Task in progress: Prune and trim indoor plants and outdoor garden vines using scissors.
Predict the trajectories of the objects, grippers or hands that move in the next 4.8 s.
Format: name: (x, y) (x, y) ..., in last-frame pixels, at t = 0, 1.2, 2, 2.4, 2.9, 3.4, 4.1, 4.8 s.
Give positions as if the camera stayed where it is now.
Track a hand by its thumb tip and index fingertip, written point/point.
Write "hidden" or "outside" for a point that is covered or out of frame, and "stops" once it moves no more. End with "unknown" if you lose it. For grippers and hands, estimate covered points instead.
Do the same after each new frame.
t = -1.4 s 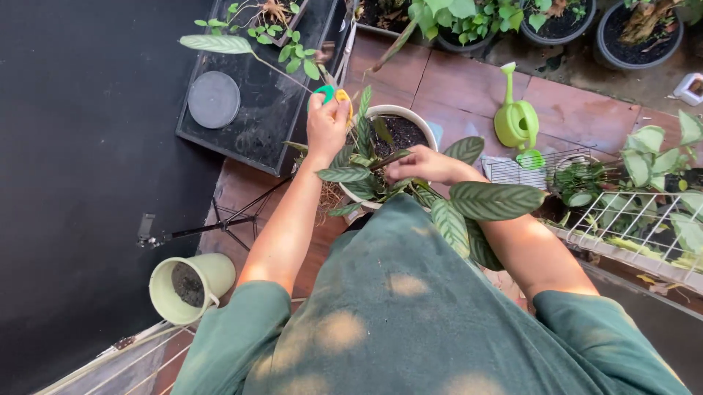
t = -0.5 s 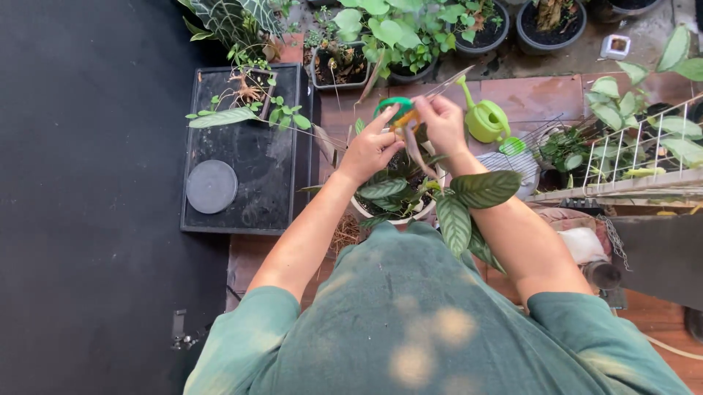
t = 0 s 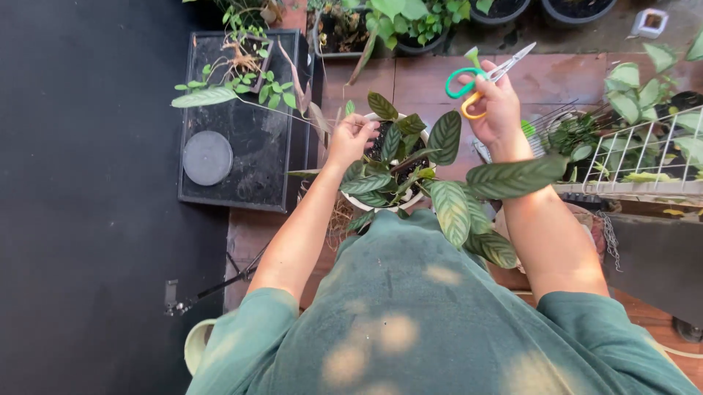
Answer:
scissors with green and orange handles: (487, 80) (450, 173) (411, 170) (413, 171) (415, 172) (417, 174) (461, 65) (218, 158)
thin dry plant stem: hidden hidden hidden hidden (354, 154) (360, 143) (262, 140) (195, 227)
left hand: (371, 124)/(369, 124) (395, 174)/(393, 171) (381, 172)/(379, 171) (382, 170)/(381, 172) (391, 164)/(389, 165) (387, 158)/(386, 158) (275, 183)/(276, 174) (166, 261)/(167, 253)
right hand: (482, 77)/(483, 62) (434, 155)/(426, 157) (438, 169)/(441, 172) (442, 166)/(443, 159) (439, 178)/(440, 164) (433, 174)/(430, 171) (447, 83)/(444, 53) (238, 180)/(221, 162)

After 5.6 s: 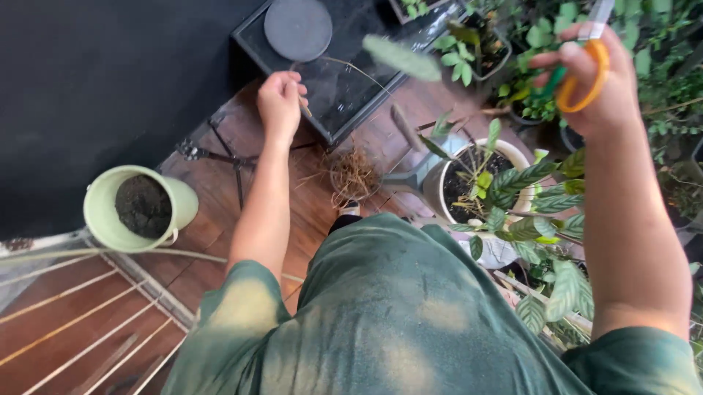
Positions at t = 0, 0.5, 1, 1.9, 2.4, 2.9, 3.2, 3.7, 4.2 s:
scissors with green and orange handles: (585, 49) (539, 117) (571, 166) (702, 236) outside outside (698, 233) (686, 256) (693, 287)
thin dry plant stem: (346, 64) (313, 176) (339, 165) hidden hidden hidden hidden hidden hidden
left hand: (294, 82)/(300, 79) (301, 197)/(303, 196) (339, 177)/(335, 173) (501, 143)/(503, 151) (449, 142)/(446, 141) (472, 207)/(465, 153) (500, 206)/(508, 154) (534, 171)/(535, 168) (449, 153)/(448, 135)
right hand: (558, 61)/(556, 51) (524, 122)/(529, 116) (557, 162)/(561, 159) (699, 234)/(695, 233) outside (698, 219)/(696, 217) (686, 235)/(686, 234) (675, 255)/(677, 253) (690, 286)/(687, 284)

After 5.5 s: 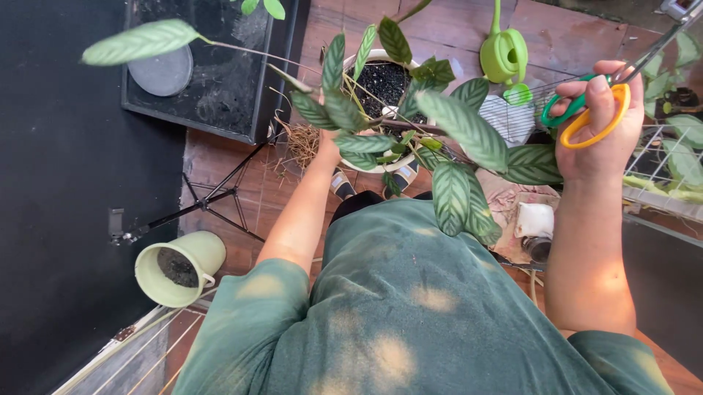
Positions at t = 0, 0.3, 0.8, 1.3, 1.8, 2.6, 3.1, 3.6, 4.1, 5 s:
scissors with green and orange handles: (613, 81) (614, 93) (633, 173) (551, 156) (476, 140) (522, 145) (571, 105) (544, 63) (523, 82) (474, 81)
wilted brownish leaf on a long stalk: (292, 79) (292, 79) (292, 79) hidden hidden hidden outside outside outside (201, 20)
left hand: (369, 130)/(350, 109) (402, 122)/(392, 73) (314, 72)/(304, 19) (278, 133)/(279, 137) (351, 189)/(347, 164) (366, 71)/(368, 72) (334, 44)/(342, 47) (306, 20)/(314, 30) (303, 35)/(304, 29) (340, 91)/(326, 84)
right hand: (596, 84)/(602, 79) (600, 93)/(606, 90) (626, 163)/(630, 159) (452, 175)/(444, 163) (472, 126)/(473, 121) (514, 142)/(513, 135) (557, 101)/(560, 96) (524, 67)/(528, 54) (505, 84)/(510, 72) (466, 96)/(462, 81)

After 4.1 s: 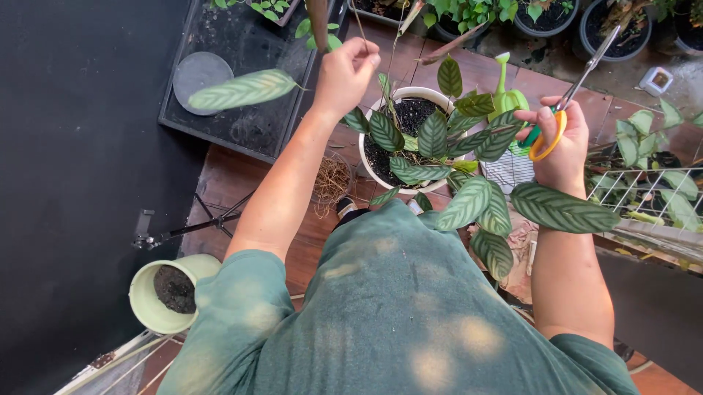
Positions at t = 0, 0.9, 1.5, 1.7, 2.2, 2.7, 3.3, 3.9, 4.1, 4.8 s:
scissors with green and orange handles: (558, 110) (522, 103) (432, 124) (431, 125) (433, 133) (433, 134) (429, 136) (483, 85) (512, 44) (252, 142)
wilted brownish leaf on a long stalk: (317, 24) (275, 43) (246, 73) (234, 82) (277, 38) (278, 39) (352, 45) (297, 6) (267, 3) (263, 216)
left hand: (378, 57)/(377, 54) (386, 114)/(374, 107) (367, 110)/(358, 113) (367, 109)/(361, 110) (381, 96)/(378, 96) (381, 97)/(379, 99) (404, 106)/(403, 106) (328, 86)/(331, 79) (213, 118)/(221, 121) (94, 167)/(115, 161)
right hand: (543, 110)/(546, 102) (516, 113)/(509, 104) (451, 126)/(452, 125) (443, 132)/(446, 125) (435, 145)/(446, 130) (423, 148)/(443, 135) (429, 148)/(439, 139) (473, 104)/(481, 81) (503, 85)/(511, 47) (252, 162)/(249, 149)

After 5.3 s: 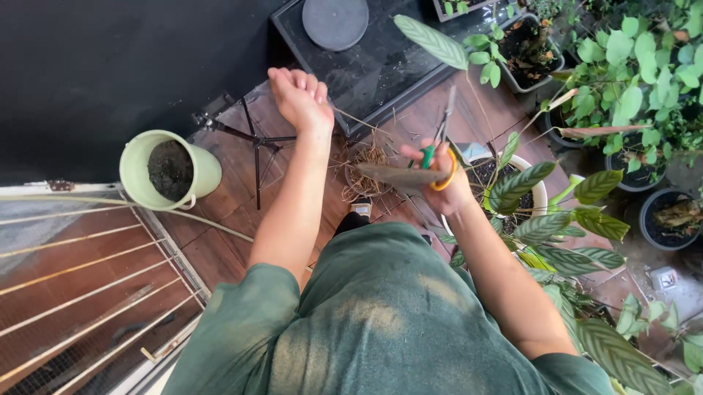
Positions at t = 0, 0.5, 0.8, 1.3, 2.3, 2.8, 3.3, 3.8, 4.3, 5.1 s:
scissors with green and orange handles: (438, 145) (460, 134) (449, 133) (417, 145) (385, 181) (387, 187) (400, 189) (586, 256) outside outside
wilted brownish leaf on a long stalk: (398, 176) (409, 159) (415, 148) (376, 140) (367, 160) (365, 166) (390, 142) hidden hidden hidden
left hand: (270, 67)/(291, 82) (342, 105)/(345, 97) (414, 156)/(404, 140) (376, 156)/(381, 167) (371, 181)/(371, 184) (374, 182)/(357, 162) (381, 162)/(391, 166) (506, 162)/(502, 174) (548, 158)/(551, 158) (436, 235)/(424, 186)
right hand: (442, 149)/(423, 148) (434, 145)/(446, 127) (425, 137)/(437, 126) (403, 151)/(408, 147) (378, 175)/(382, 193) (378, 181)/(381, 195) (388, 196)/(403, 189) (555, 256)/(568, 236) outside outside

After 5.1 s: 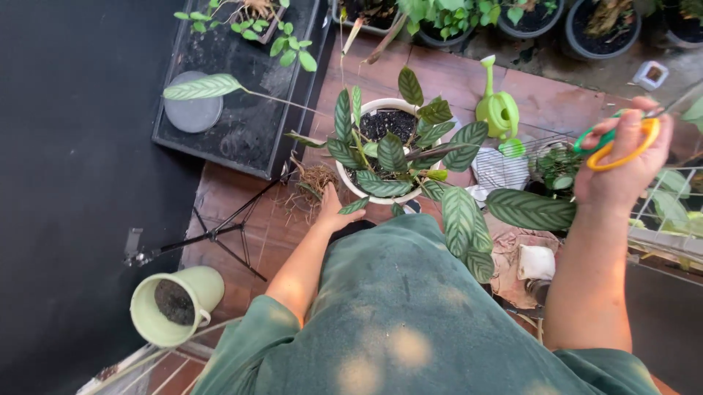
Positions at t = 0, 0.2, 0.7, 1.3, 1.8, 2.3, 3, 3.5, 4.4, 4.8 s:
scissors with green and orange handles: (637, 125) (594, 135) (342, 168) (302, 154) (302, 165) (300, 165) (297, 176) (288, 208) (320, 204) (326, 205)
left hand: (362, 212)/(327, 182) (365, 170)/(339, 146) (343, 158)/(359, 134) (310, 147)/(327, 149) (308, 152)/(318, 164) (305, 153)/(315, 164) (311, 158)/(308, 170) (314, 185)/(308, 192) (332, 172)/(331, 170) (344, 166)/(333, 165)
right hand: (629, 114)/(632, 112) (569, 134)/(584, 124) (339, 179)/(349, 148) (324, 194)/(336, 175) (340, 214)/(346, 202) (337, 211)/(344, 200) (362, 206)/(372, 187) (389, 259)/(392, 255) (420, 161)/(420, 153) (417, 154)/(412, 146)

